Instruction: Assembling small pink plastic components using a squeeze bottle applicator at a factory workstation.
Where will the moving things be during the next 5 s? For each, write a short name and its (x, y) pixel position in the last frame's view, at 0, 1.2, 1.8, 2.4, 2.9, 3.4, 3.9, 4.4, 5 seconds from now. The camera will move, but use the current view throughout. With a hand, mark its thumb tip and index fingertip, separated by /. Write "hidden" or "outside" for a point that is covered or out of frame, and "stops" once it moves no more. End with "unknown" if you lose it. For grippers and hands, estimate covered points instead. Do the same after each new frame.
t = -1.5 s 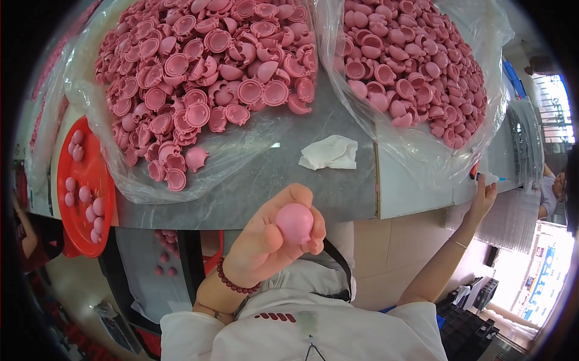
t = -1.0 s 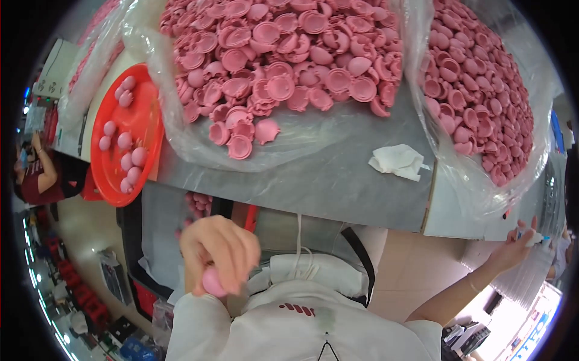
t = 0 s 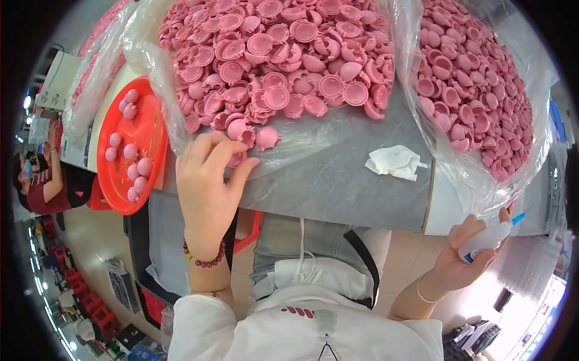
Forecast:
squeeze bottle with blue nozzle: (486, 240) (418, 286) (426, 277) (430, 272) (528, 221) (526, 213) (523, 203) stops
pink rimmed half-shell: (235, 159) (372, 225) (373, 229) (366, 227) (364, 226) (376, 228) (372, 235) (370, 227) (381, 221)
pink domed half-shell: hidden hidden hidden hidden hidden hidden (469, 156) (443, 203) (445, 212)
left hand: (251, 162)/(242, 148) (361, 243)/(371, 199) (359, 241)/(369, 204) (347, 245)/(367, 208) (342, 234)/(361, 201) (340, 236)/(371, 201) (342, 241)/(363, 205) (340, 233)/(360, 199) (363, 237)/(361, 195)
right hand: (498, 253)/(502, 204) (374, 314)/(412, 255) (397, 313)/(420, 246) (404, 304)/(420, 244) (529, 222)/(536, 222) (539, 205)/(548, 212) (467, 164)/(472, 157) (448, 208)/(448, 208) (432, 216)/(446, 196)

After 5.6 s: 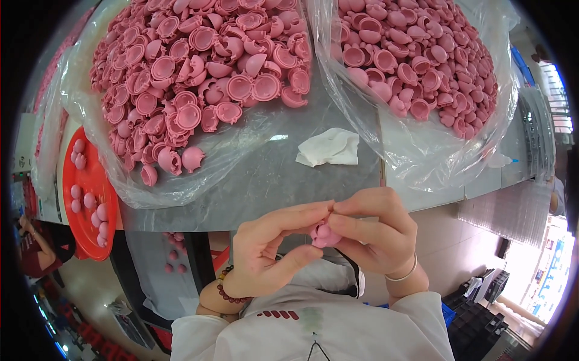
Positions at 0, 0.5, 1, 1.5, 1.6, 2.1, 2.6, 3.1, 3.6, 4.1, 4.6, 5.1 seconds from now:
squeeze bottle with blue nozzle: (498, 161) (498, 161) (498, 161) (498, 161) (498, 161) (498, 161) (494, 187) (476, 218) (407, 226) (395, 292) (386, 288) (398, 278)
pink rimmed half-shell: (318, 233) (315, 248) (315, 276) (141, 240) (90, 199) (96, 193) (103, 185) stops
pink domed half-shell: (328, 236) (318, 255) (318, 282) (142, 243) (90, 200) (96, 193) (103, 185) stops
pink rimmed half-shell: (169, 161) (169, 161) (169, 161) (169, 161) (169, 161) (169, 161) (168, 171) (132, 233) (308, 235) (321, 239) (327, 239) (325, 241)
left hand: (320, 252)/(322, 210) (327, 283)/(322, 237) (286, 281)/(341, 246) (133, 262)/(152, 219) (82, 212)/(86, 194) (134, 166)/(121, 143) (175, 158)/(163, 152) (113, 241)/(128, 226) (286, 223)/(325, 216) (299, 242)/(320, 201) (311, 252)/(323, 210) (312, 255)/(322, 213)
right hand: (324, 235)/(333, 224) (300, 293)/(307, 212) (312, 302)/(306, 262) (382, 286)/(399, 220) (492, 226)/(504, 195) (489, 154)/(501, 159) (495, 188)/(493, 163) (479, 235)/(462, 184) (392, 245)/(404, 200) (382, 336)/(383, 268) (344, 315)/(368, 263) (393, 323)/(389, 254)

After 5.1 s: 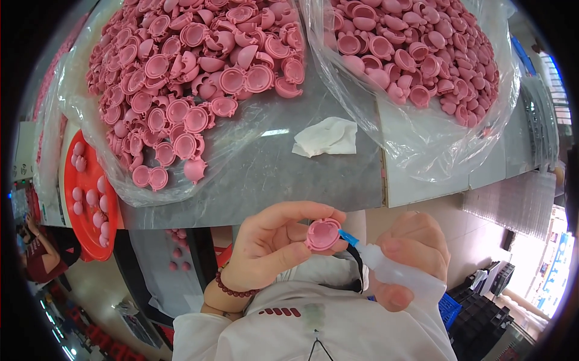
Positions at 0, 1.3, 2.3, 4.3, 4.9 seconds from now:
squeeze bottle with blue nozzle: (400, 273) (498, 150) stops
pink rimmed half-shell: (323, 234) (294, 236) (296, 225) (243, 226) (265, 218)
pink domed half-shell: hidden hidden hidden (418, 96) (358, 177)
left hand: (310, 248)/(321, 204) (268, 240)/(294, 200) (294, 250)/(284, 191) (235, 248)/(225, 196) (262, 242)/(250, 184)
right hand: (394, 320)/(390, 246) (521, 176)/(523, 177) (371, 167)/(382, 155) (428, 100)/(422, 86) (355, 210)/(344, 172)

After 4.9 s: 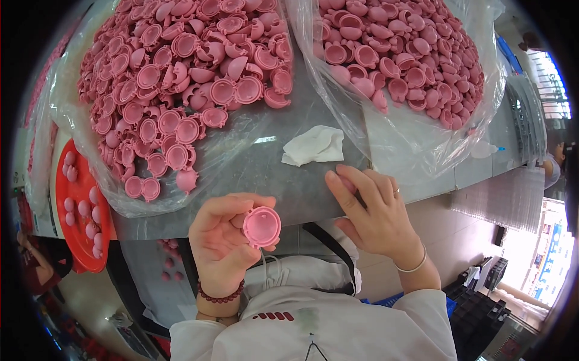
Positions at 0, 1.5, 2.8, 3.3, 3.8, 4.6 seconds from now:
squeeze bottle with blue nozzle: (482, 149) (482, 149) (482, 149) (485, 163) (390, 224) (450, 211)
pink rimmed half-shell: (261, 227) (296, 242) (78, 210) (87, 194) stops
pink domed half-shell: (347, 184) (303, 248) (78, 210) (87, 194) stops
pink rimmed half-shell: (186, 180) (186, 180) (186, 180) (191, 178) (299, 254) hidden
left hand: (258, 250)/(244, 194) (305, 271)/(306, 224) (80, 200)/(71, 199) (204, 182)/(191, 163) (264, 187)/(259, 170) (346, 248)/(339, 242)
right hand: (345, 216)/(334, 179) (298, 289)/(289, 208) (485, 158)/(503, 166) (485, 155)/(482, 145) (403, 242)/(400, 187) (468, 215)/(459, 175)

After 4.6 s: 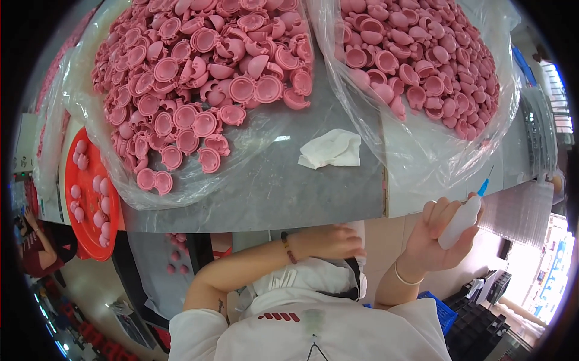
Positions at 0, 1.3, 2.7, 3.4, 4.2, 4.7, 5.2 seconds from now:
squeeze bottle with blue nozzle: (460, 222) (359, 239) (392, 286) (397, 275) (498, 164) stops
pink rimmed half-shell: hidden (310, 239) (315, 240) (314, 245) (297, 245) (305, 247) (306, 246)
pink domed half-shell: hidden hidden hidden hidden (472, 133) (357, 194) (378, 192)
left hand: (354, 252)/(348, 245) (316, 253)/(311, 224) (312, 266)/(304, 214) (308, 267)/(305, 219) (285, 267)/(297, 217) (292, 272)/(306, 218) (301, 273)/(299, 216)
right hand: (477, 227)/(471, 185) (370, 250)/(356, 198) (354, 310)/(377, 251) (403, 295)/(386, 242) (483, 135)/(498, 129) (366, 206)/(363, 182) (379, 206)/(386, 176)

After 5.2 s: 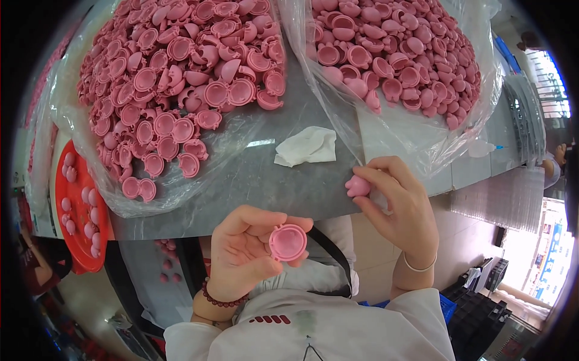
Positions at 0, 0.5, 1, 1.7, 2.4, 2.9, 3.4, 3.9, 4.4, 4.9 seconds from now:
squeeze bottle with blue nozzle: (480, 148) (480, 148) (480, 148) (480, 148) (480, 148) (480, 148) (480, 148) (480, 148) (480, 148) (460, 171)
pink rimmed half-shell: (288, 243) (307, 237) (310, 240) (306, 244) (307, 249) (303, 269) (309, 282) (159, 215) (79, 196) hidden
pink domed half-shell: (358, 186) (317, 239) (322, 243) (311, 251) (310, 255) (307, 275) (312, 284) (160, 217) (79, 196) hidden
left hand: (281, 268)/(277, 213) (307, 260)/(299, 222) (309, 264)/(301, 227) (322, 275)/(316, 229) (322, 269)/(314, 242) (302, 291)/(322, 251) (296, 302)/(322, 271) (174, 221)/(153, 178) (81, 188)/(75, 184) (210, 146)/(212, 103)
right hand: (361, 200)/(364, 170) (312, 256)/(316, 217) (317, 266)/(323, 223) (303, 268)/(316, 229) (292, 284)/(289, 226) (303, 304)/(304, 230) (296, 314)/(296, 272) (492, 221)/(495, 186) (469, 146)/(485, 146) (465, 167)/(463, 145)

